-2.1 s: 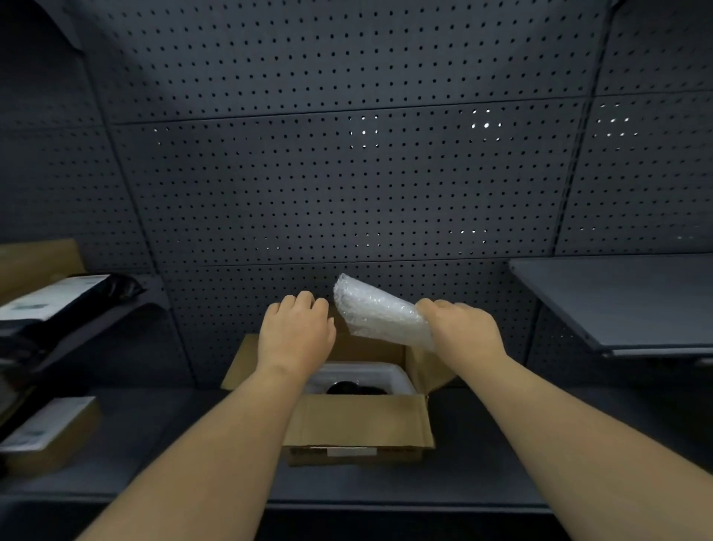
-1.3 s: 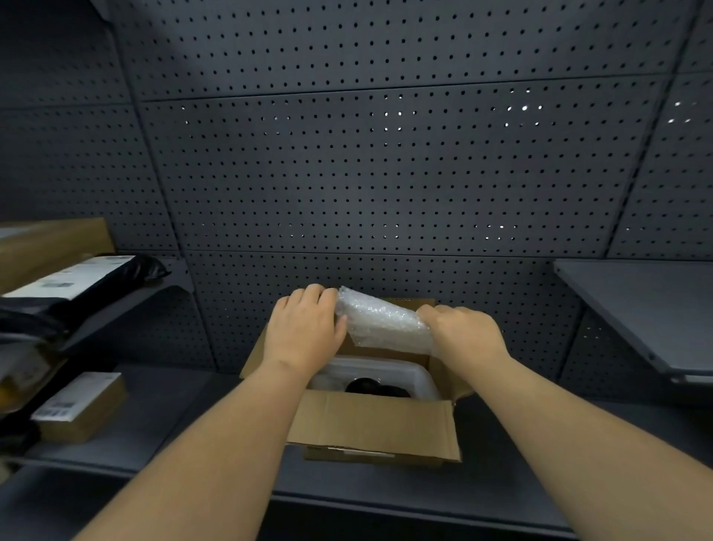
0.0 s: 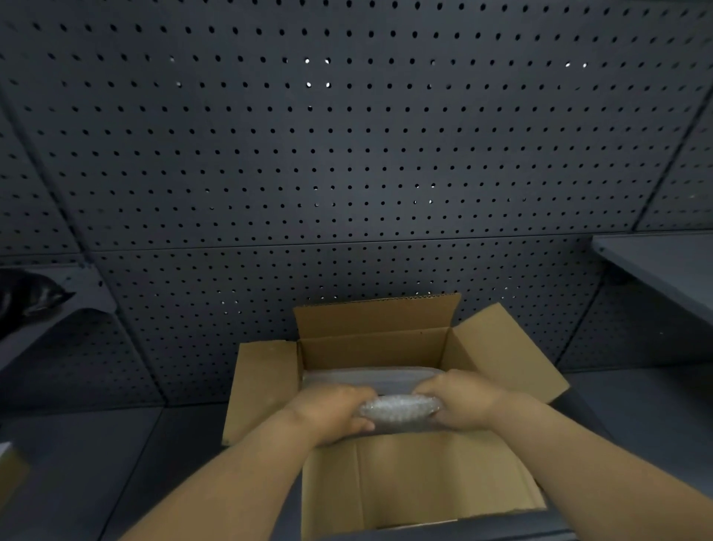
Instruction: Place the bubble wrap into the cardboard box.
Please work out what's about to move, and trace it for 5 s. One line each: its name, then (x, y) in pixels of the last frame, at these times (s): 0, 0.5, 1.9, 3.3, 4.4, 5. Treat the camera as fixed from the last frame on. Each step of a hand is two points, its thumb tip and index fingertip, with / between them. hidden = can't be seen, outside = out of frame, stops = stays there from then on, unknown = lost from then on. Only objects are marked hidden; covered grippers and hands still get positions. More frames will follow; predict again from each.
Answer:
clear bubble wrap sheet: (399, 409) (398, 422) (397, 429) (403, 430) (392, 431) (394, 430)
left hand: (374, 420)/(374, 399) (383, 404)/(369, 406) (386, 433)/(364, 361) (383, 431)/(379, 413) (379, 436)/(381, 373) (379, 437)/(355, 369)
right hand: (426, 409)/(412, 405) (421, 414)/(423, 423) (421, 433)/(400, 357) (416, 420)/(413, 340) (404, 440)/(380, 355) (411, 432)/(411, 356)

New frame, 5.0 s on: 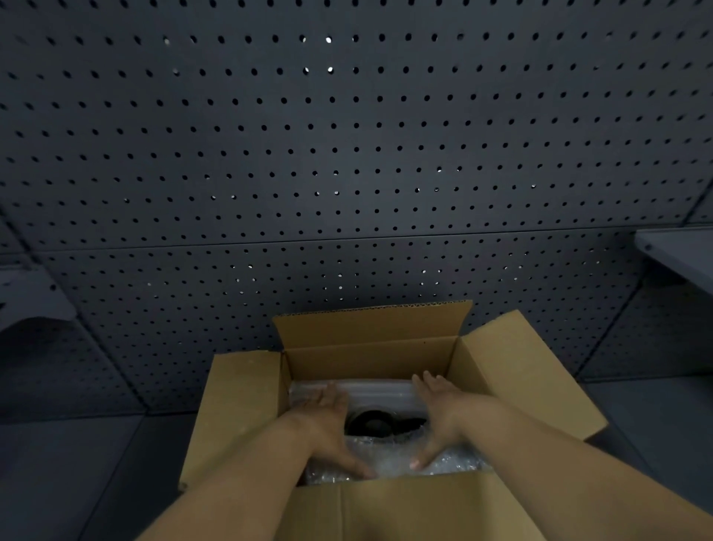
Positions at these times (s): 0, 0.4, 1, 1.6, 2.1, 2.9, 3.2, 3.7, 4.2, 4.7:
clear bubble wrap sheet: (390, 458) (388, 465) (401, 464) (396, 474) (394, 463) (391, 475) (410, 461) (396, 470) (393, 473) (400, 464)
left hand: (371, 469)/(347, 382) (367, 478)/(354, 382) (378, 431)/(352, 382) (372, 479)/(353, 383) (370, 434)/(343, 378) (346, 464)/(346, 380) (356, 465)/(345, 377) (354, 467)/(345, 377) (334, 459)/(339, 377) (336, 465)/(338, 371)
right hand: (410, 462)/(412, 368) (412, 481)/(406, 373) (398, 413)/(410, 363) (421, 476)/(393, 379) (401, 435)/(406, 357) (424, 461)/(399, 380) (410, 426)/(404, 367) (437, 461)/(405, 371) (450, 445)/(408, 372) (456, 450)/(409, 370)

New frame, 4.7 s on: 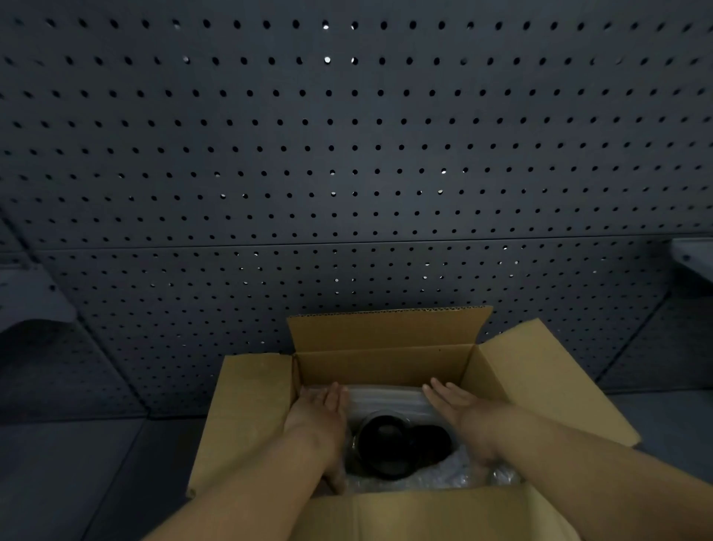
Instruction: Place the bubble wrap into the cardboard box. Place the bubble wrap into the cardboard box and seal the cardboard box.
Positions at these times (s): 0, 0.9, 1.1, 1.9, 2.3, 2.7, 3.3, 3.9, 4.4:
clear bubble wrap sheet: (414, 482) (411, 484) (406, 487) (426, 491) hidden hidden hidden hidden hidden
left hand: (347, 480)/(349, 379) (339, 474)/(345, 382) (337, 457)/(346, 383) (375, 374)/(349, 373) (480, 314)/(443, 316) (652, 303)/(579, 297) outside outside outside
right hand: (473, 467)/(423, 380) (458, 470)/(422, 377) (452, 477)/(422, 378) (456, 370)/(455, 352) (576, 335)/(567, 323) outside outside outside outside

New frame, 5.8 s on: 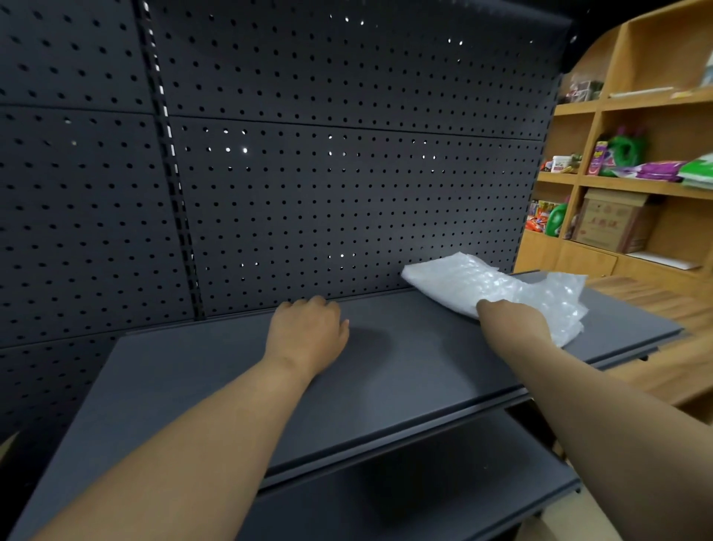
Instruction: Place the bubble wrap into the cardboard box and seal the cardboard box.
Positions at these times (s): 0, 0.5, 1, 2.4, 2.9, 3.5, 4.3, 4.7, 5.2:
white folded bubble wrap sheet: (501, 292) (416, 302) (360, 306) outside outside hidden hidden outside outside
left hand: (345, 312)/(328, 311) (361, 327)/(358, 264) (297, 309)/(304, 298) outside unknown
right hand: (499, 320)/(490, 310) (448, 316)/(429, 308) (396, 318)/(376, 302) outside outside outside outside outside outside

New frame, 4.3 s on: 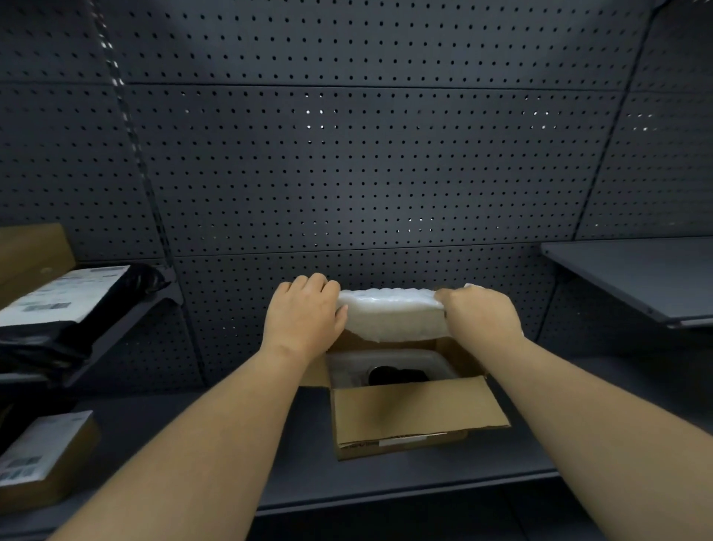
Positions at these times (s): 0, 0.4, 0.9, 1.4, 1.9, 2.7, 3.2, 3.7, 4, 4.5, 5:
white folded bubble wrap sheet: (397, 312) (432, 285) (423, 300) (420, 309) (404, 323) (405, 322) (423, 305) stops
brown cardboard box: (401, 386) (401, 386) (401, 386) (401, 386) (401, 386) (401, 386) (404, 375) (407, 371) (399, 380) stops
left hand: (346, 297)/(336, 281) (370, 323)/(371, 301) (343, 376)/(361, 355) (387, 372)/(379, 347) (368, 396)/(384, 355) (381, 396)/(385, 344) (386, 318)/(381, 295) (382, 310)/(372, 290) (369, 314)/(361, 295) (318, 340)/(297, 322) (327, 311)/(324, 324)
right hand: (458, 304)/(442, 291) (439, 305)/(427, 296) (443, 385)/(422, 346) (427, 368)/(407, 347) (424, 387)/(400, 356) (406, 380)/(396, 346) (474, 302)/(476, 286) (432, 308)/(425, 308) (427, 343)/(413, 333) (426, 348)/(411, 340) (417, 314)/(410, 289)

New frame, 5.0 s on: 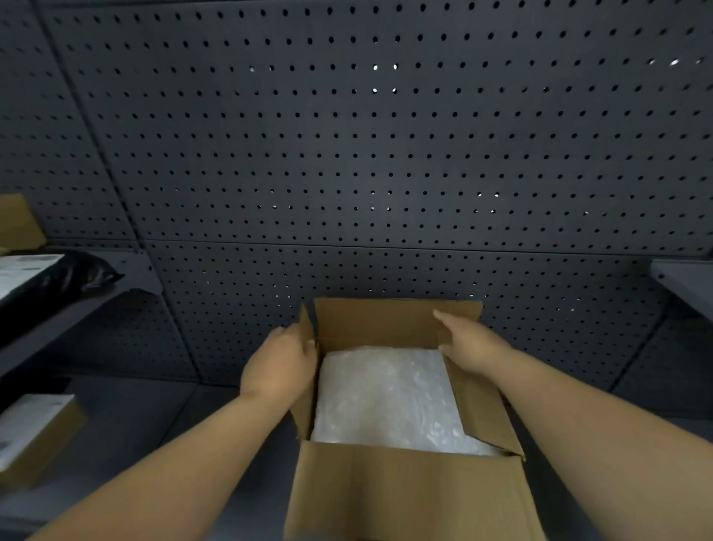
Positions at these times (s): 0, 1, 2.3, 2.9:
brown cardboard box: (401, 429) (406, 431) (406, 419) (400, 412)
left hand: (306, 333)/(303, 347) (356, 408)/(355, 341) (379, 342)/(361, 351) (374, 376)/(368, 346)
right hand: (437, 343)/(434, 304) (448, 364)/(438, 333) (436, 380)/(424, 328) (424, 373)/(430, 350)

